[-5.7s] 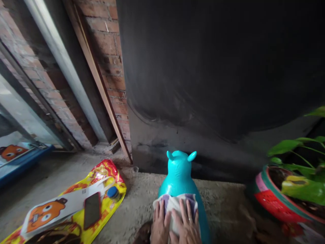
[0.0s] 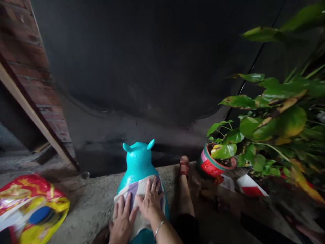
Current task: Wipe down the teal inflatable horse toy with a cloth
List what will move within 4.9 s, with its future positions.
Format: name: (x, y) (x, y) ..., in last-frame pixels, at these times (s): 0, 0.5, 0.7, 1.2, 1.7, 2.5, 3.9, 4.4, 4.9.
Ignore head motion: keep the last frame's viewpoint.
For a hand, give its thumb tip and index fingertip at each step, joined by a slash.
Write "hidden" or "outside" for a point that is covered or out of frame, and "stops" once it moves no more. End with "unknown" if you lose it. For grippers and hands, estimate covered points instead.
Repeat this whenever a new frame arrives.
white and purple striped cloth: (138, 200) (139, 207) (141, 221) (138, 195) (138, 198) (143, 213) (144, 206) (141, 191) (140, 212)
right hand: (139, 196)/(150, 180) (139, 208)/(146, 192) (143, 230)/(148, 211) (143, 190)/(149, 177) (143, 198)/(148, 184) (150, 212)/(157, 197) (149, 203)/(158, 190) (146, 193)/(154, 180) (139, 224)/(138, 207)

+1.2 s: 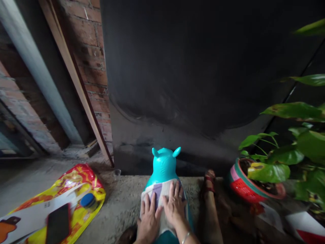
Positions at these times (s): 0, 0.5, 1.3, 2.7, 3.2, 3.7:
white and purple striped cloth: (162, 200) (162, 203) (167, 221) (168, 214) (165, 196) (164, 219)
left hand: (157, 206)/(154, 195) (156, 212)/(152, 200) (163, 232)/(159, 215) (164, 220)/(163, 203) (161, 206)/(160, 193) (157, 230)/(154, 214)
right hand: (167, 196)/(173, 184) (167, 205)/(172, 191) (174, 223)/(181, 208) (173, 212)/(181, 200) (170, 200)/(178, 188) (163, 232)/(163, 213)

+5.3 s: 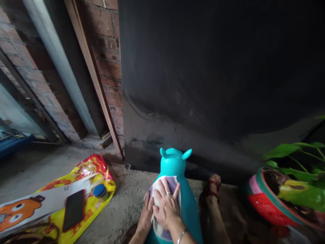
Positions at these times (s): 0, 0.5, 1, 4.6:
white and purple striped cloth: (165, 200) (167, 234) (165, 215) (178, 208)
left hand: (150, 198)/(148, 194) outside/(148, 228) (155, 218)/(151, 207) (146, 242)/(144, 216)
right hand: (154, 204)/(152, 190) outside/(159, 242) (156, 240)/(158, 215) (183, 185)/(188, 182)

